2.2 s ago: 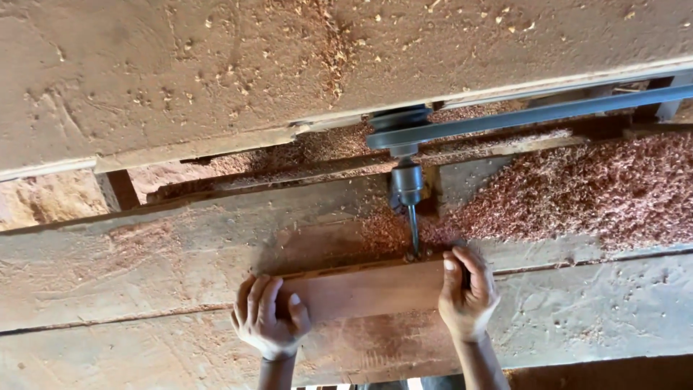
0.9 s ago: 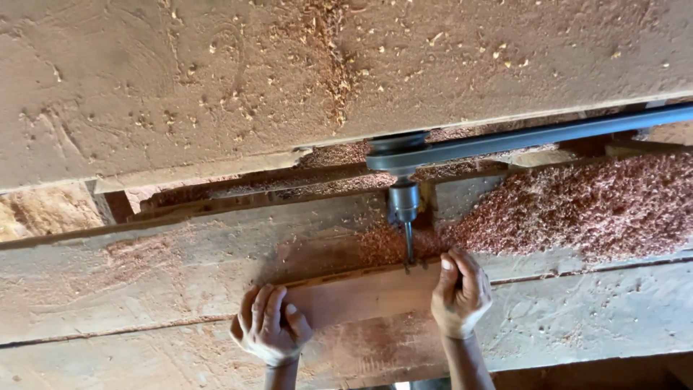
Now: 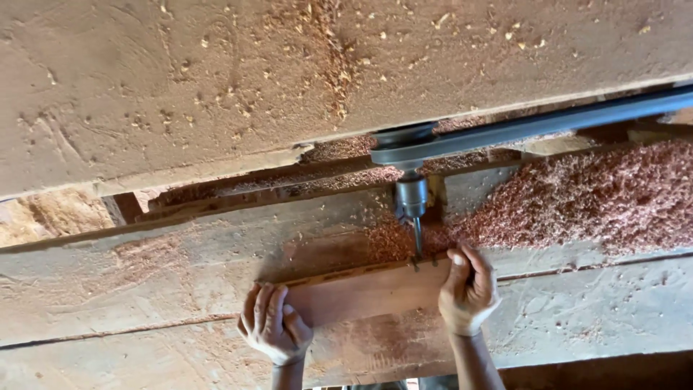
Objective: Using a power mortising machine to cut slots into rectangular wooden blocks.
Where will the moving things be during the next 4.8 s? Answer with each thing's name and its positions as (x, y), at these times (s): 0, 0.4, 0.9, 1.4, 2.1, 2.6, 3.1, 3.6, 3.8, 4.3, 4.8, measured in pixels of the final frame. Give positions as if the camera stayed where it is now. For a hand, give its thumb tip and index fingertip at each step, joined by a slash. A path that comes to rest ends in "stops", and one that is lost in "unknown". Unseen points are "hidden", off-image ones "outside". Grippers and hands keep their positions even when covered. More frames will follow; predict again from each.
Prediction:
left hand: (286, 304)/(285, 286) (289, 301)/(267, 281) (285, 304)/(273, 284) (283, 299)/(276, 283) (287, 307)/(267, 282) (286, 301)/(268, 284) (353, 337)/(303, 285) (345, 318)/(300, 279) (345, 318)/(299, 282) (346, 318)/(300, 278) (347, 313)/(301, 277)
right hand: (460, 254)/(467, 244) (451, 254)/(459, 245) (455, 251)/(464, 243) (457, 255)/(461, 243) (451, 266)/(457, 255) (451, 259)/(460, 247) (456, 279)/(478, 265) (451, 275)/(468, 262) (452, 273)/(466, 261) (452, 269)/(461, 259) (451, 267)/(460, 258)

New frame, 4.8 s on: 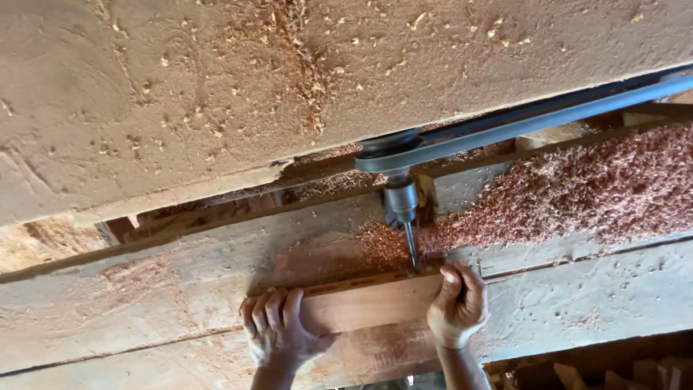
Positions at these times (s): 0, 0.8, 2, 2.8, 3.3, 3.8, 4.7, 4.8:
left hand: (346, 323)/(297, 289) (345, 321)/(295, 288) (350, 318)/(298, 284) (328, 320)/(298, 291) (341, 325)/(298, 287) (343, 320)/(298, 283) (341, 327)/(297, 287) (340, 325)/(297, 289)

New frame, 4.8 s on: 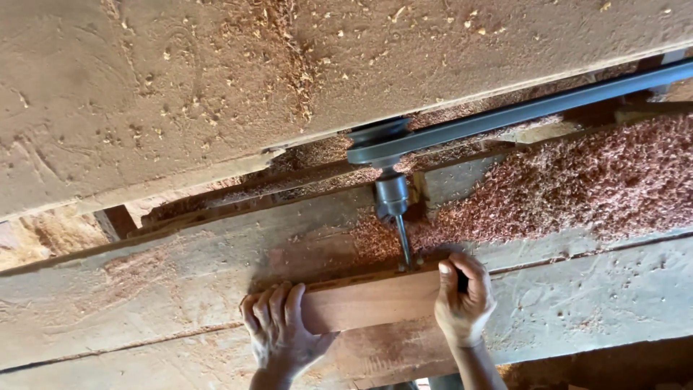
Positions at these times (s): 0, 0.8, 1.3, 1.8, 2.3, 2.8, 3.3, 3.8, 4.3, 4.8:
left hand: (342, 322)/(299, 286) (344, 319)/(300, 287) (340, 313)/(301, 286) (338, 311)/(300, 287) (340, 310)/(300, 285) (353, 319)/(300, 285) stops
right hand: (444, 264)/(451, 257) (445, 262)/(450, 256) (450, 259)/(456, 253) (451, 257)/(456, 251) (456, 253)/(462, 245) (443, 260)/(450, 257) (451, 248)/(456, 239) (450, 256)/(457, 249) (451, 252)/(457, 245) (449, 259)/(452, 255)

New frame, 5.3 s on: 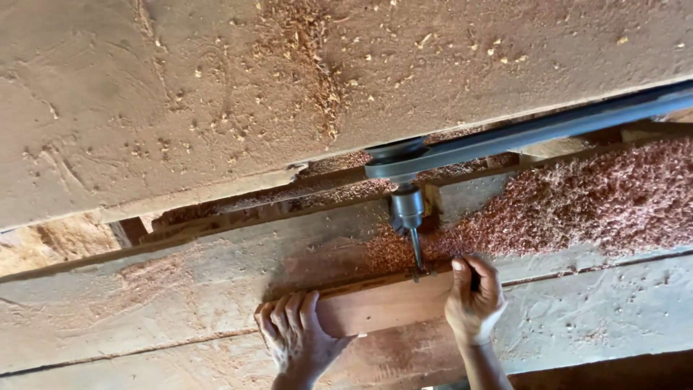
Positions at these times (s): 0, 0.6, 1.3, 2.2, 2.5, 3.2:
slotted reddish wooden block: (371, 305) (373, 304) (379, 307) (376, 307) (385, 297) outside
left hand: (366, 326)/(313, 292) (372, 325)/(315, 288) (371, 325)/(319, 288) (370, 322)/(317, 285) (374, 326)/(328, 273) outside
right hand: (458, 263)/(463, 257) (459, 254)/(463, 250) (470, 267)/(473, 264) (467, 269)/(465, 259) (469, 261)/(466, 253) outside

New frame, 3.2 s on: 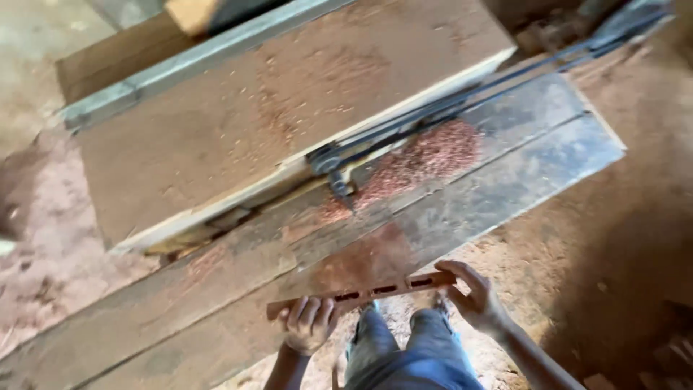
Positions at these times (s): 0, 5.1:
slotted reddish wooden block: (363, 295) outside
left hand: (336, 302)/(327, 299) outside
right hand: (444, 290)/(440, 263) outside

